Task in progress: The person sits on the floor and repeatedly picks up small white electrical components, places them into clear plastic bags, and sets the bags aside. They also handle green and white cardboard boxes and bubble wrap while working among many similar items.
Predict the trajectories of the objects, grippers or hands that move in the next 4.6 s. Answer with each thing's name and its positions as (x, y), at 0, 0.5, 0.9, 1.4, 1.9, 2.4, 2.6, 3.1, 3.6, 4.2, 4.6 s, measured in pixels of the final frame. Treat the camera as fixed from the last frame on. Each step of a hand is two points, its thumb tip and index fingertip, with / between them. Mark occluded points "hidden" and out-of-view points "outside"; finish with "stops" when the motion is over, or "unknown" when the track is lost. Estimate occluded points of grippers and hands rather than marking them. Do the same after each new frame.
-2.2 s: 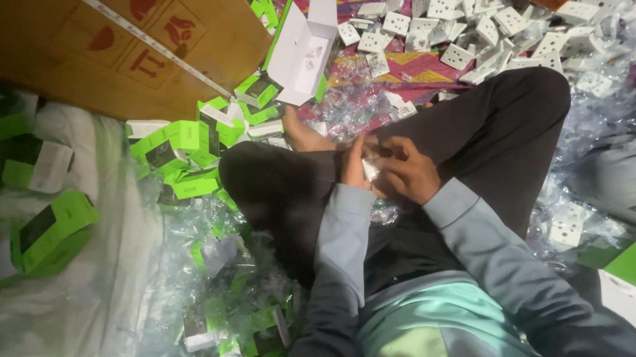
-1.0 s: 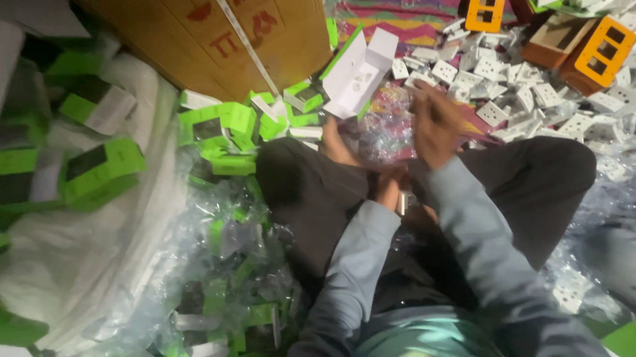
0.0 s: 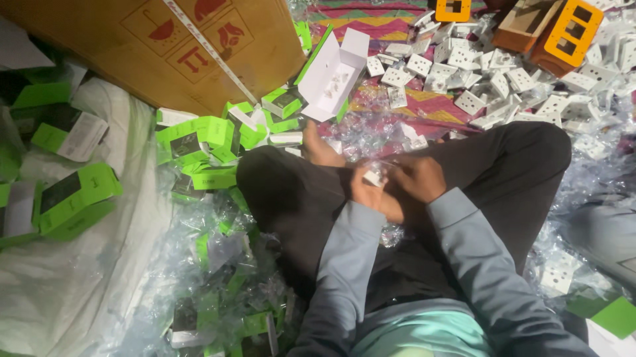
white socket plate: (375, 178) (389, 180) (391, 178) (408, 236) (409, 231) (450, 226) hidden hidden hidden hidden hidden
white socket plate: hidden hidden hidden hidden hidden hidden hidden hidden (600, 160) (379, 195) (391, 184)
small clear plastic bag: (381, 170) (391, 169) (396, 166) (410, 143) hidden hidden hidden hidden hidden hidden hidden
left hand: (368, 164)/(369, 158) (386, 173)/(390, 150) (391, 179)/(400, 156) (403, 183)/(392, 161) (406, 240)/(401, 228) (399, 232)/(399, 231) (394, 213)/(390, 210) (381, 199)/(380, 193) (396, 204)/(393, 190) (368, 182)/(380, 176) (394, 182)/(385, 170)
right hand: (389, 167)/(388, 151) (390, 163)/(389, 165) (404, 153)/(398, 159) (409, 150)/(429, 126) (429, 217)/(432, 204) (436, 227)/(433, 219) (597, 67)/(583, 65) (517, 155)/(524, 150) (578, 164)/(591, 141) (438, 171)/(439, 154) (444, 188)/(438, 164)

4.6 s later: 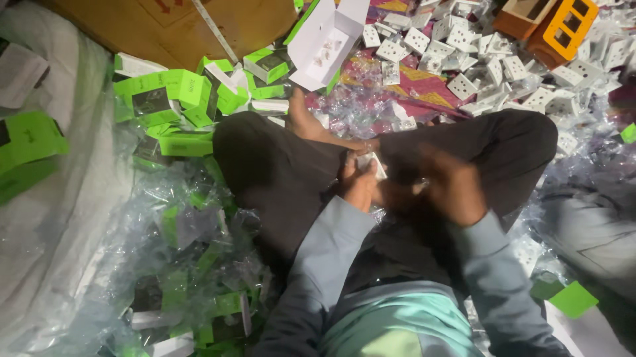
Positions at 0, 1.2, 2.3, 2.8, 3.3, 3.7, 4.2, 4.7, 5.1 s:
white socket plate: (372, 166) (369, 172) (363, 184) (370, 186) (367, 174) (363, 178) (364, 181) stops
left hand: (374, 164)/(367, 151) (379, 173)/(370, 157) (358, 163)/(360, 168) (368, 171)/(365, 167) (363, 168)/(362, 162) (363, 166)/(362, 166) (353, 158)/(359, 170) (360, 166)/(365, 174) (365, 172)/(365, 154)
right hand: (427, 173)/(424, 148) (385, 183)/(384, 176) (375, 186)/(378, 184) (388, 172)/(384, 177) (382, 177)/(381, 171) (378, 181)/(376, 185) (390, 166)/(397, 155) (367, 203)/(369, 188) (367, 198)/(366, 178)

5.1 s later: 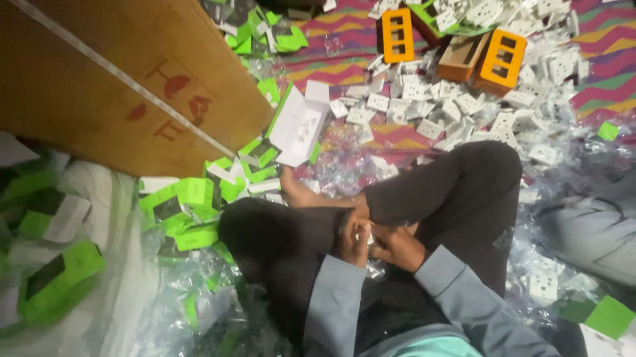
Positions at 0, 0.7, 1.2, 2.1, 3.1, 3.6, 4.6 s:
white socket plate: (368, 236) (372, 231) (362, 229) (376, 232) (380, 237) (370, 221) hidden
small clear plastic bag: hidden hidden (384, 225) (395, 212) (384, 227) hidden hidden
left hand: (364, 224)/(362, 207) (364, 217)/(371, 212) (372, 222)/(368, 214) (376, 228)/(378, 212) (373, 216)/(381, 215) (354, 208)/(368, 211) (399, 257)/(397, 245)
right hand: (374, 247)/(369, 228) (380, 223)/(378, 220) (397, 213)/(389, 212) (427, 196)/(422, 191) (382, 225)/(384, 220) (341, 171)/(346, 154) (495, 150)/(513, 122)

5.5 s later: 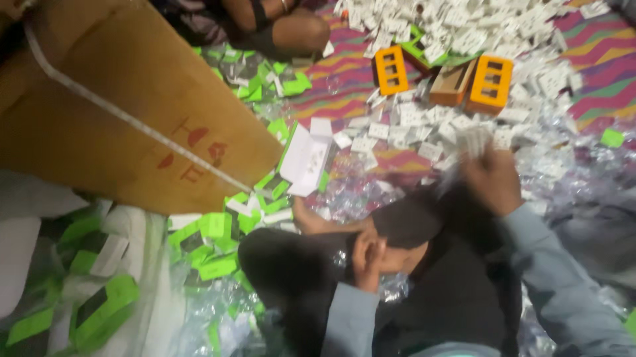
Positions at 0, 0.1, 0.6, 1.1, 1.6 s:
white socket plate: (474, 144) (384, 215) (372, 245) (385, 251) (375, 252)
left hand: (380, 244)/(373, 232) (362, 241)/(367, 224) (364, 242)/(367, 231) (389, 250)/(383, 233) (373, 247)/(372, 237)
right hand: (459, 158)/(470, 145) (400, 223)/(388, 201) (405, 248)/(391, 226) (396, 248)/(391, 239) (391, 257)/(385, 248)

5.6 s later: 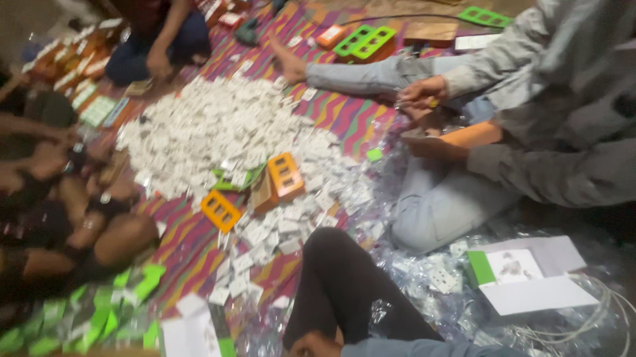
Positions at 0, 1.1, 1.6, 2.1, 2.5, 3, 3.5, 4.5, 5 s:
white socket plate: hidden outside (317, 356) (327, 333) (313, 343) (311, 353) outside (310, 343) (315, 341)
small clear plastic bag: hidden hidden (311, 338) (322, 310) (305, 322) (304, 332) (318, 315) (316, 339) hidden
left hand: (284, 342)/(278, 337) (303, 344)/(298, 337) outside/(297, 338) (323, 342)/(313, 326) (319, 344)/(304, 331) (313, 344)/(297, 337) outside/(315, 340) (302, 350)/(303, 339) (291, 349)/(307, 329)
right hand: outside (298, 351)/(303, 343) (309, 326)/(311, 326) (319, 296)/(319, 300) (312, 333)/(314, 333) (315, 339)/(315, 341) (318, 289)/(317, 290) (319, 348)/(314, 340) (248, 339)/(253, 326)

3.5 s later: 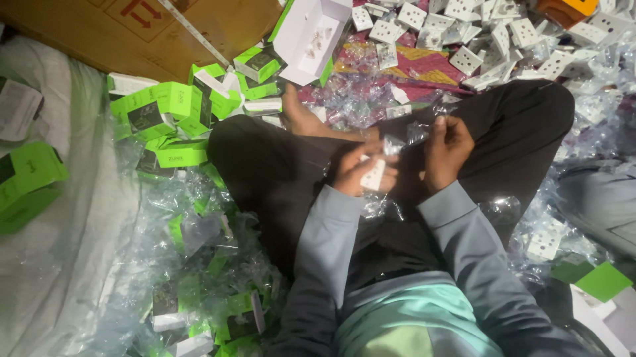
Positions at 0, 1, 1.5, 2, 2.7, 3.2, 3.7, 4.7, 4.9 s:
white socket plate: (373, 174) (373, 144) (375, 147) (379, 154) hidden hidden hidden hidden hidden
small clear plastic bag: (407, 138) (380, 148) hidden hidden hidden hidden hidden hidden hidden
left hand: (372, 161)/(378, 147) (358, 139)/(365, 134) (356, 130)/(377, 132) (358, 141)/(378, 143) (345, 170)/(334, 152) (229, 168)/(222, 167) (346, 160)/(337, 147) (340, 146)/(352, 144) (346, 139)/(358, 138)
right hand: (438, 122)/(434, 121) (381, 156)/(383, 147) (457, 91)/(463, 86) (377, 166)/(377, 147) (616, 51)/(610, 52) (532, 76)/(561, 45) (547, 67)/(564, 54) (546, 3)/outside (490, 51)/(505, 20)

